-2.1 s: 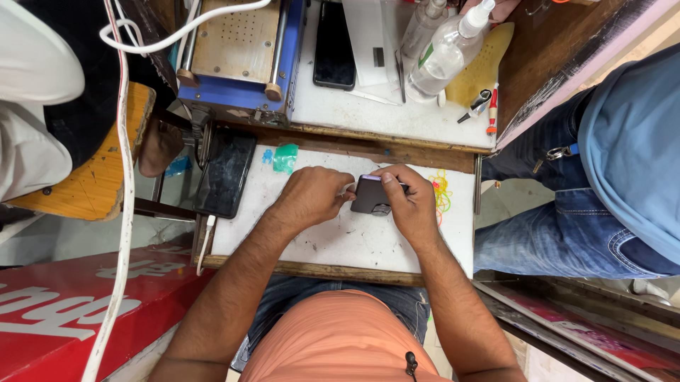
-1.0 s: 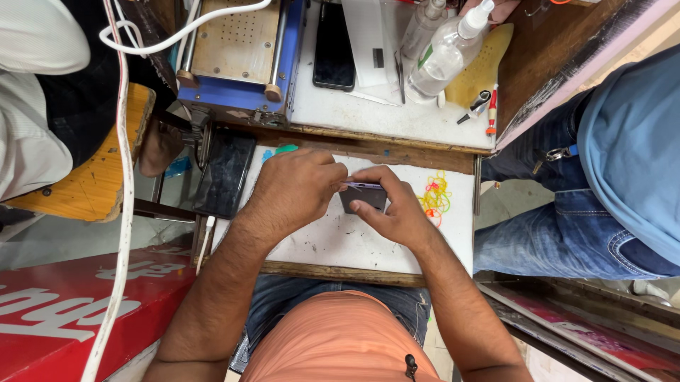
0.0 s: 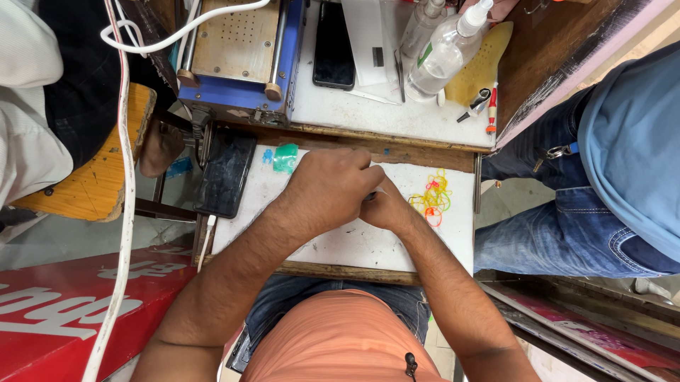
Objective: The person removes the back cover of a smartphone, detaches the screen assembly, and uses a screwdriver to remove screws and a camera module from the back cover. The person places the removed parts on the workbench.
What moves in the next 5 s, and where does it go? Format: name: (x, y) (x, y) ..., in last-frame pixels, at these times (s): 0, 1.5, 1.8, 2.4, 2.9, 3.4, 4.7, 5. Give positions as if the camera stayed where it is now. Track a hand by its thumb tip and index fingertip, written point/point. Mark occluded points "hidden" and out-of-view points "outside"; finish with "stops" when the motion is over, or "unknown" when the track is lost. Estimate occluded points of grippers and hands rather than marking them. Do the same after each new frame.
dark purple smartphone: (371, 196) (351, 193) (351, 193) (345, 191) (345, 186) (343, 186) (355, 188) (359, 183)
phone back cover: hidden (349, 194) (350, 194) (344, 191) (344, 186) (341, 186) (354, 188) (359, 183)
clear plastic sheet: hidden (353, 169) (357, 167) (353, 166) (340, 153) (340, 151) (368, 154) (370, 153)
left hand: (362, 194)/(366, 183) (348, 171)/(349, 169) (355, 170)/(360, 164) (345, 168)/(348, 165) (334, 161)/(335, 154) (328, 157)/(333, 153) (364, 161)/(362, 153) (364, 151)/(362, 147)
right hand: (345, 202)/(342, 188) (346, 220)/(339, 210) (346, 219)/(338, 207) (346, 221)/(334, 201) (349, 220)/(337, 202) (347, 219)/(337, 202) (352, 219)/(339, 192) (353, 217)/(341, 189)

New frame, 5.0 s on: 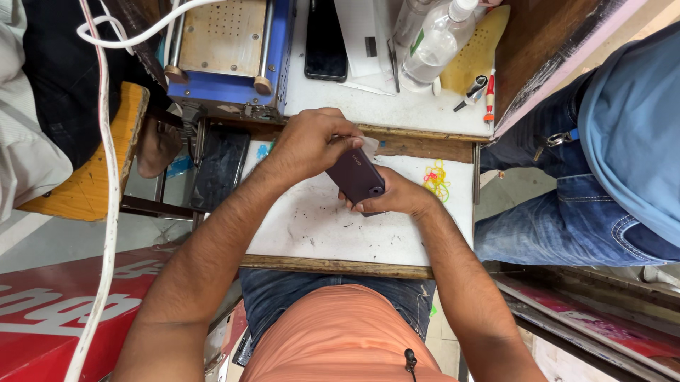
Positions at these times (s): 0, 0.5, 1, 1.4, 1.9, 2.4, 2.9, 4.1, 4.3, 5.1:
dark purple smartphone: (356, 177) (371, 169) (393, 177) (417, 169) (419, 170) (411, 177) (417, 171) (416, 168) (412, 173) (418, 168)
phone back cover: (356, 177) (371, 169) (393, 179) (417, 170) (419, 171) (411, 179) (417, 172) (416, 170) (413, 175) (418, 170)
clear plastic sheet: (367, 146) (348, 139) (393, 161) (423, 154) (420, 158) (411, 162) (401, 178) (405, 155) (411, 163) (394, 162)
left hand: (360, 144)/(359, 140) (346, 158)/(342, 143) (390, 176)/(379, 164) (413, 168)/(404, 159) (408, 177)/(399, 167) (391, 166)/(380, 162) (402, 175)/(393, 172) (397, 181)/(390, 174) (389, 183)/(385, 179) (402, 175)/(399, 166)
right hand: (351, 211)/(339, 183) (357, 190)/(348, 168) (403, 179)/(420, 158) (425, 170)/(436, 157) (426, 166)/(441, 156) (433, 165)/(449, 156) (442, 161)/(459, 154) (430, 153)/(445, 149) (432, 153)/(445, 146) (436, 150)/(450, 147)

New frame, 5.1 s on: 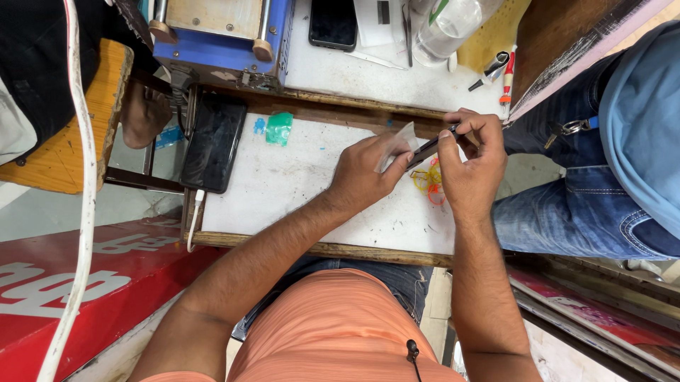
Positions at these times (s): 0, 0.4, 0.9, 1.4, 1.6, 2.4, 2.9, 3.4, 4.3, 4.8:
dark purple smartphone: (425, 151) (424, 149) (422, 149) (418, 153) (415, 156) (418, 147) (362, 165) (365, 162) (372, 156) (365, 160)
phone back cover: (425, 153) (424, 151) (422, 151) (418, 154) (415, 157) (418, 148) (362, 165) (365, 162) (372, 156) (365, 160)
clear plastic sheet: (399, 143) (403, 148) (408, 146) (415, 143) (407, 152) (381, 149) (308, 169) (326, 177) (342, 171) (298, 172)
left hand: (407, 157)/(405, 148) (411, 153)/(407, 144) (415, 159)/(409, 151) (401, 165)/(405, 153) (390, 172)/(392, 165) (385, 163)/(381, 155) (318, 173)/(315, 170) (337, 173)/(332, 169) (337, 173)/(334, 166) (312, 175)/(304, 169)
right hand: (445, 132)/(461, 130) (442, 132)/(454, 131) (442, 132)/(456, 131) (433, 134)/(447, 131) (436, 134)/(448, 130) (453, 127)/(468, 127) (406, 142)/(414, 146) (407, 140)/(414, 143) stops

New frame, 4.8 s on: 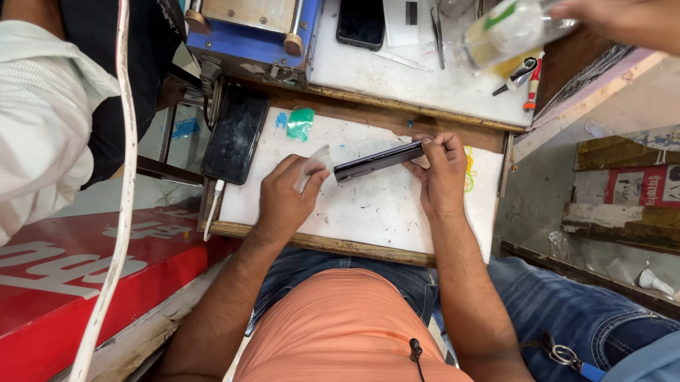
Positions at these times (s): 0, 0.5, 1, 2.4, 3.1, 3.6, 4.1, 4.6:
dark purple smartphone: (380, 160) (380, 160) (382, 176) (401, 169) (408, 184) (411, 188) (373, 176) (359, 185)
phone back cover: (380, 160) (380, 160) (382, 176) (363, 164) (361, 173) (364, 175) (351, 167) (375, 155)
clear plastic sheet: (317, 168) (265, 105) stops
left hand: (328, 172)/(321, 166) (289, 148)/(260, 121) (352, 180)/(347, 162) (353, 140)/(364, 100) (346, 154)/(366, 114) (350, 163)/(369, 120) (363, 162)/(361, 129) (378, 169)/(385, 148)
right hand: (427, 141)/(435, 144) (428, 146)/(433, 147) (428, 178)/(432, 156) (413, 211)/(395, 163) (407, 241)/(395, 180) (405, 247)/(391, 183) (377, 198)/(369, 167) (366, 211)/(354, 192)

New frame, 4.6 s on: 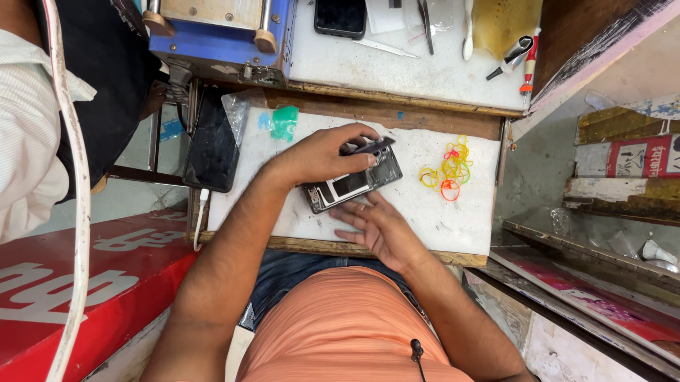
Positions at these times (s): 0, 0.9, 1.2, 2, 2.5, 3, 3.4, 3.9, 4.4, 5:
dark purple smartphone: (353, 181) (353, 182) (360, 182) (350, 181) (354, 180) (369, 174) (369, 176) (355, 175) (357, 175) (351, 175)
phone back cover: (367, 149) (371, 156) (373, 154) (347, 155) (356, 149) (378, 135) (384, 141) (365, 139) stops
left hand: (371, 163)/(377, 140) (362, 163)/(363, 153) (360, 160)/(366, 151) (288, 129)/(268, 102) (330, 206)/(305, 157) (360, 141)/(358, 116) (370, 131)/(372, 125) (343, 111)/(339, 102) (345, 120)/(349, 117) (364, 67)/(355, 66)
right hand: (362, 208)/(349, 187) (393, 160)/(391, 146) (393, 159)/(392, 147) (392, 157)/(391, 145) (401, 155)/(403, 144) (404, 149)/(406, 136) (401, 150)/(403, 139) stops

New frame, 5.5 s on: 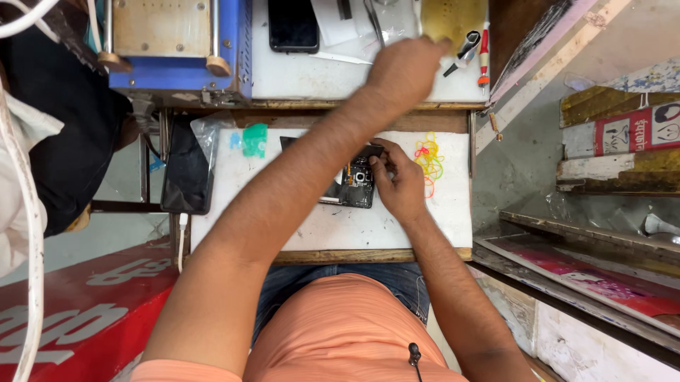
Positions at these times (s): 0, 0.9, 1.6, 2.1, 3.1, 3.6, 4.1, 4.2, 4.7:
dark purple smartphone: (351, 185) (336, 185) (324, 180) stops
red and white screwdriver: (484, 56) (416, 105) (341, 182) (346, 173) hidden hidden hidden hidden hidden
left hand: (439, 64)/(453, 45) (400, 143)/(420, 91) (354, 187)/(340, 166) (354, 176)/(352, 150) (354, 174)/(362, 160) (365, 175)/(368, 161) (360, 172)/(362, 157) (356, 173)/(370, 155) (357, 173)/(368, 150)

